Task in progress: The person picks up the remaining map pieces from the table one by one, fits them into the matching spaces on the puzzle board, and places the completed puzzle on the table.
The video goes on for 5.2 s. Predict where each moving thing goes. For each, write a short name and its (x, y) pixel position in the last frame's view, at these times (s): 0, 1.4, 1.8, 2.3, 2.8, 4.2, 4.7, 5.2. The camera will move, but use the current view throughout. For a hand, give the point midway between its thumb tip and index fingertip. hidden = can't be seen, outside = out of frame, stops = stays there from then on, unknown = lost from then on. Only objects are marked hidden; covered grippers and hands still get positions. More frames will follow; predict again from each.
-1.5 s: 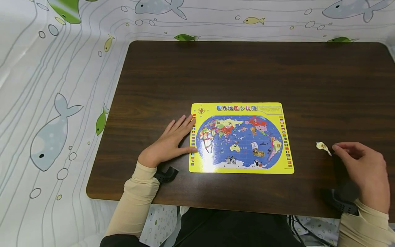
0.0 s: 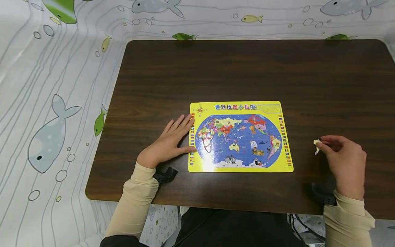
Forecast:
South America puzzle piece: (317, 145) (310, 147) (296, 145) (279, 143) (277, 144) (274, 144) stops
right hand: (321, 142) (314, 144) (301, 143) (284, 138) (281, 139) (276, 144) stops

